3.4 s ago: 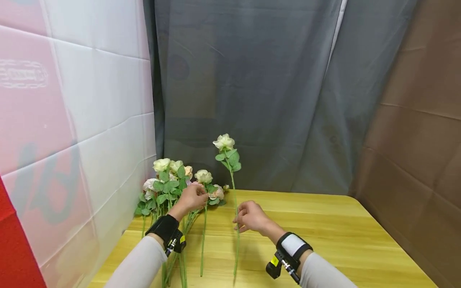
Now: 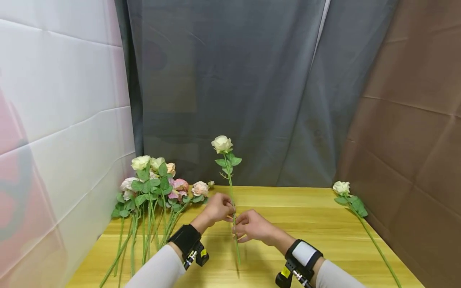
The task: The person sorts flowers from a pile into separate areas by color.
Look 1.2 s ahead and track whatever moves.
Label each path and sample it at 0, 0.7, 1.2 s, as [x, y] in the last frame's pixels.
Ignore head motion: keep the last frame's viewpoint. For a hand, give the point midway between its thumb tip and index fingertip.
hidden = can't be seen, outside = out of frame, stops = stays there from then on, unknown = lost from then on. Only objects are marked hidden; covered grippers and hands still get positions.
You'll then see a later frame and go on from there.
cream rose: [232, 197] [242, 199] [272, 196]
left hand: [239, 211] [223, 206] [192, 214]
right hand: [240, 228] [253, 230] [283, 228]

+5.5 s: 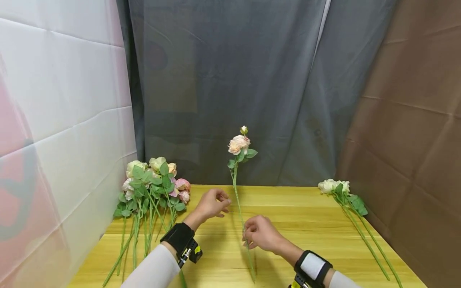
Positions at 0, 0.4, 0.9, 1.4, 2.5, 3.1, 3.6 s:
peach rose with bud: [238, 200] [274, 204] [301, 212] [308, 226] [306, 230] stops
pale green-white rose: [171, 214] [171, 214] [171, 214] [171, 218] [177, 214] [217, 204] [229, 201]
left hand: [234, 201] [202, 205] [180, 210] [174, 214] [180, 207] [223, 199] [236, 200]
right hand: [251, 237] [288, 237] [322, 245] [331, 256] [318, 238] [243, 235] [237, 238]

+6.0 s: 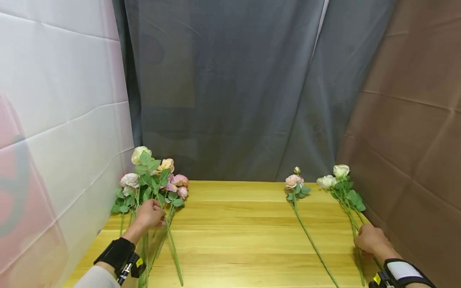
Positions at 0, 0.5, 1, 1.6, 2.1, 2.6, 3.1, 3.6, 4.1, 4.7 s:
pale green-white rose: [162, 212] [180, 212] [223, 210] [233, 211] [274, 212] [319, 206] [346, 212] [344, 218] [342, 225] [342, 225]
yellow-orange rose: [159, 198] [159, 198] [159, 198] [159, 198] [159, 198] [159, 198] [159, 198] [156, 220] [158, 218] [192, 212]
left hand: [168, 210] [187, 207] [230, 210] [226, 208] [164, 213] [149, 221] [152, 219] [157, 217] [163, 213] [200, 213]

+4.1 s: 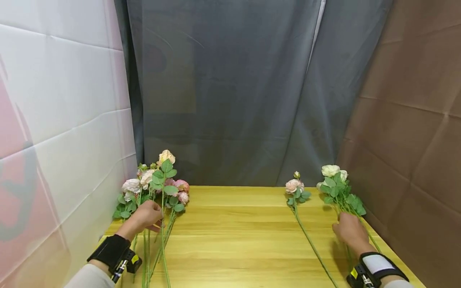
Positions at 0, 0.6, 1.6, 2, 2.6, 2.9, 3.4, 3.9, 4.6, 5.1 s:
yellow-orange rose: [162, 218] [194, 213] [232, 212] [253, 212] [277, 216] [290, 229] [295, 232] [294, 229] stops
pale pink rose spray: [146, 200] [146, 200] [146, 200] [146, 200] [146, 200] [146, 200] [150, 218] [150, 212] [214, 206] [230, 207]
left hand: [165, 217] [201, 216] [237, 218] [200, 215] [155, 219] [155, 229] [152, 228] [159, 219] [221, 218] [236, 219]
right hand: [342, 224] [263, 222] [242, 245] [263, 240] [289, 242] [308, 251] [310, 250] [302, 239] [231, 241] [234, 245]

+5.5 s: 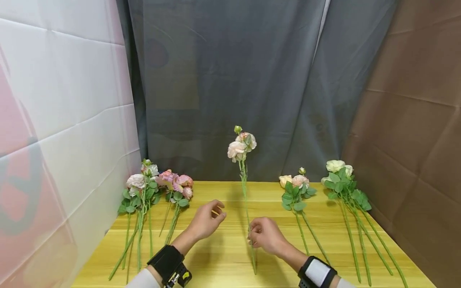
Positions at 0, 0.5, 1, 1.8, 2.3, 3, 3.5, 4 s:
pale pink rose spray: [246, 198] [291, 204] [292, 217] [290, 227] [289, 226] [285, 223] stops
pink poppy: [171, 198] [171, 198] [171, 198] [171, 198] [171, 199] [171, 199] [191, 180] [227, 183]
left hand: [229, 211] [180, 214] [172, 229] [174, 231] [171, 226] [166, 217] [196, 206] [234, 208]
right hand: [254, 235] [298, 235] [303, 239] [304, 238] [300, 231] [298, 230] [267, 222] [233, 224]

